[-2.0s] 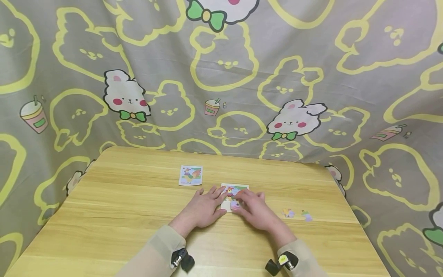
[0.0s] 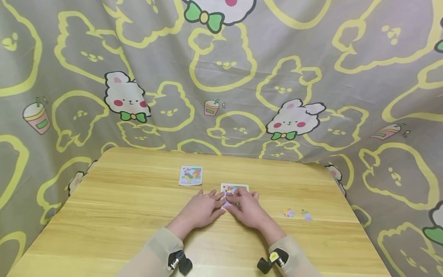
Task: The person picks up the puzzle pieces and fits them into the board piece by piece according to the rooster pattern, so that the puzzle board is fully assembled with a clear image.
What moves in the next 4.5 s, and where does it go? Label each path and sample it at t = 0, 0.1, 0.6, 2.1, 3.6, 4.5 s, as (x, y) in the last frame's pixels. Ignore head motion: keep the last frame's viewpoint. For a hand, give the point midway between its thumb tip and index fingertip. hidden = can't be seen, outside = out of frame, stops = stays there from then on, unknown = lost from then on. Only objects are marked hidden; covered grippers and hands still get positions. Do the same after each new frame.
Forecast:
yellow and lavender puzzle piece: (289, 212) (289, 212) (289, 212) hidden (287, 212) (280, 205)
right hand: (226, 204) (226, 205) (228, 206) (276, 206) (288, 215) (280, 207)

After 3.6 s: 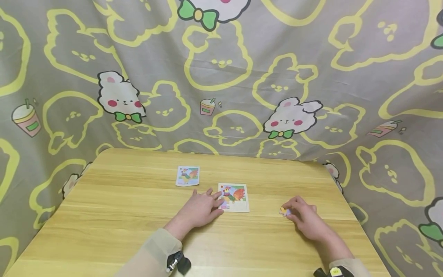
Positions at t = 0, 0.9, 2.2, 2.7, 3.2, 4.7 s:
yellow and lavender puzzle piece: (285, 212) (278, 204) (249, 201) (239, 204) (235, 204) (233, 205)
right hand: (286, 214) (278, 206) (248, 203) (237, 205) stops

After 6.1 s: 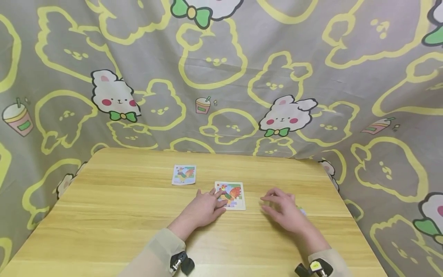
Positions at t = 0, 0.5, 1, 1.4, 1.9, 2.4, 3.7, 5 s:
green and lavender puzzle piece: (302, 212) (302, 212) (302, 212) (301, 211) (292, 207) (273, 202) (244, 202) hidden
right hand: (262, 205) (287, 210) (298, 211) (300, 211) (291, 207) (272, 202) (243, 202) unknown

